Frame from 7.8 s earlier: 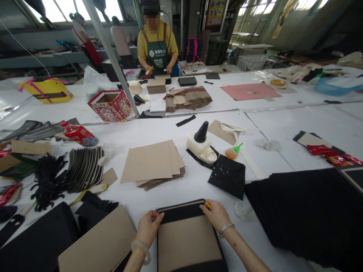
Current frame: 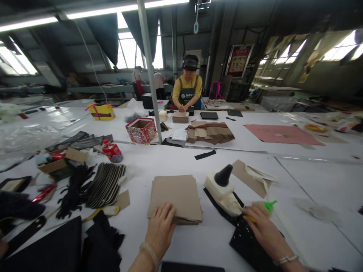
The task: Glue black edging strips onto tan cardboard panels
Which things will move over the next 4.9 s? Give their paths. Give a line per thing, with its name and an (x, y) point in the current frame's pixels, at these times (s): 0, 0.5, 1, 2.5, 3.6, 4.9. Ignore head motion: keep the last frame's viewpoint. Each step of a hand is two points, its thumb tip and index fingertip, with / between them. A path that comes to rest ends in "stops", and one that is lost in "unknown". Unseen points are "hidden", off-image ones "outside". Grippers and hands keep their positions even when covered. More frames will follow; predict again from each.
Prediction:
yellow-handled glue brush: (247, 215) (201, 186) (156, 193) (235, 213) outside (294, 259)
left hand: (170, 223)/(177, 208) (172, 229)/(175, 208) (168, 232)/(173, 208) (172, 217)/(176, 211) (208, 224)/(204, 217) (198, 209)/(195, 210)
right hand: (245, 217)/(242, 215) (206, 183)/(206, 183) (158, 183)/(162, 185) (240, 209)/(235, 208) outside/(296, 266) (308, 253)/(294, 247)

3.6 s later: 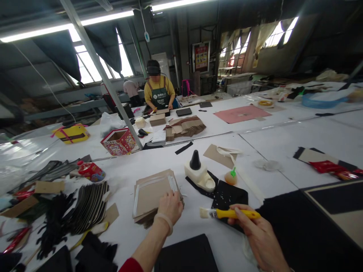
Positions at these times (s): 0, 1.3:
yellow-handled glue brush: (229, 214) (225, 201)
tan cardboard sheet: (155, 194) (149, 188)
left hand: (180, 202)/(178, 199) (163, 192)/(163, 194)
right hand: (236, 208)/(232, 206) (230, 192)/(228, 193)

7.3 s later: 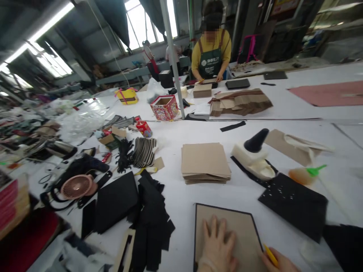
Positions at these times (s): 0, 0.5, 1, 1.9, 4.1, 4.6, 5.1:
yellow-handled glue brush: hidden hidden (254, 239) (220, 217) hidden hidden outside
black edging strip: hidden hidden hidden hidden (151, 196) (153, 208) (210, 242)

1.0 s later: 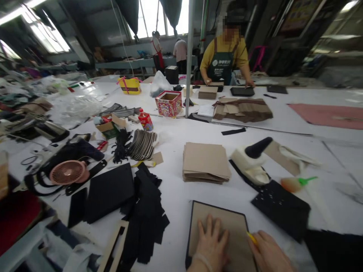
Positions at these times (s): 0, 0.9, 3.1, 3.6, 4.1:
yellow-handled glue brush: (252, 239) (222, 215) hidden hidden (234, 269)
black edging strip: hidden hidden (150, 189) (155, 201) (215, 238)
left hand: (237, 261)/(230, 231) (231, 256)/(228, 235) (158, 194)/(156, 194) (159, 200)/(160, 205) unknown
right hand: (254, 243)/(253, 243) (222, 210)/(219, 216) unknown

